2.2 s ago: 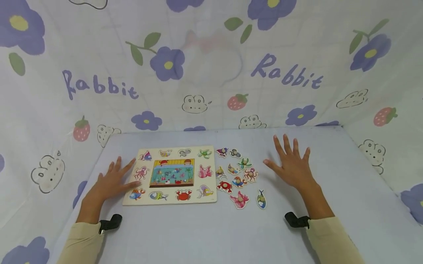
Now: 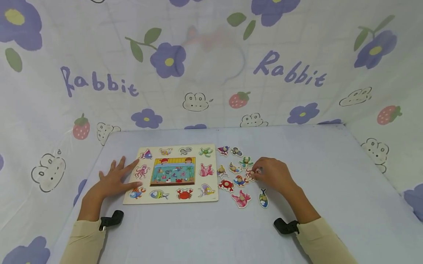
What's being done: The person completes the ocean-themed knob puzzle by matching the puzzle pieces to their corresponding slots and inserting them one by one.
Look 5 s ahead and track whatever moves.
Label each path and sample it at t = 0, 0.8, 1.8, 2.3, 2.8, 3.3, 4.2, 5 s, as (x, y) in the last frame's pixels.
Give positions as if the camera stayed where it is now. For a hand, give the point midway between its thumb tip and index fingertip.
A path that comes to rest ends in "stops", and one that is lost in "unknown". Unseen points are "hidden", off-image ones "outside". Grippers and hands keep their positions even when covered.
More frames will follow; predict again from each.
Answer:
pink octopus puzzle piece: (252, 175) (254, 173) (247, 166) (226, 166) (200, 169) (181, 171) (158, 172) (143, 173)
right hand: (252, 171) (254, 169) (246, 163) (227, 163) (202, 164) (186, 167) (165, 167) (154, 167)

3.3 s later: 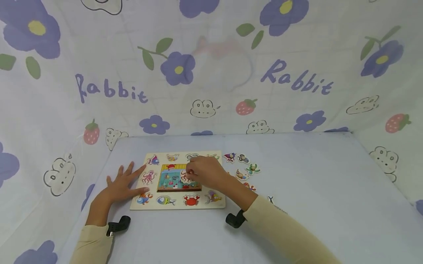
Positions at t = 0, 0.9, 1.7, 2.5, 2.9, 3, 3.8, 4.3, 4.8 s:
pink octopus puzzle piece: (188, 177) (164, 177) (150, 178) stops
right hand: (193, 173) (171, 173) (161, 172) (156, 171) (154, 170) (155, 170) (158, 172) (162, 172) (175, 177)

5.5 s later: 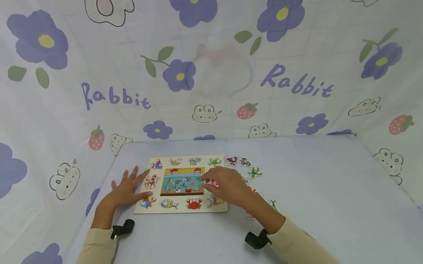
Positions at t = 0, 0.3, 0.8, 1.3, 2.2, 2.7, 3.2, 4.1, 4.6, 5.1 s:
green turtle puzzle piece: (254, 172) (254, 172) (254, 172) (254, 172) (254, 173) (255, 172) (254, 173) (247, 164) (233, 160) (217, 161)
right hand: (206, 180) (219, 173) (235, 162) (246, 162) (254, 168) (254, 168) (255, 167) (248, 163) (234, 158) (223, 157)

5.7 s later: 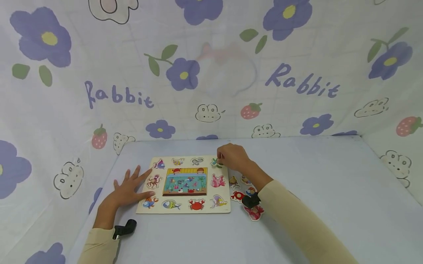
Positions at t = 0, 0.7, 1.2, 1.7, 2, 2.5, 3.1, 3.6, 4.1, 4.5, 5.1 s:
right hand: (221, 158) (220, 160) (220, 160) (222, 159) (230, 160) (242, 173) (251, 198) (254, 204) (254, 205) (254, 204) (251, 200)

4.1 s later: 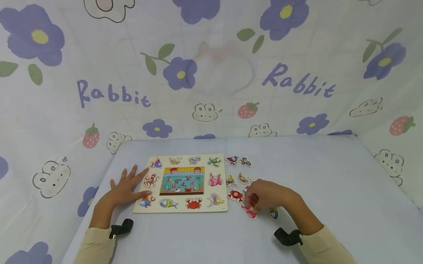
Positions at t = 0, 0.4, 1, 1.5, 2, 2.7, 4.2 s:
pink fish puzzle piece: (251, 210) (250, 210) (247, 206) (237, 189) (223, 181) (215, 179) (215, 179)
right hand: (251, 203) (250, 203) (247, 199) (238, 185) (227, 178) (217, 176) (217, 171)

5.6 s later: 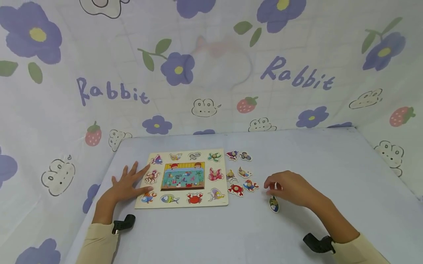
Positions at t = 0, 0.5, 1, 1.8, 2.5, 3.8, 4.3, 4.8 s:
blue and yellow striped fish puzzle piece: (274, 204) (274, 204) (274, 204) (272, 203) (264, 196) (206, 191) (184, 192) (173, 195)
right hand: (265, 186) (269, 197) (271, 197) (270, 197) (262, 191) (211, 189) (191, 190) (181, 192)

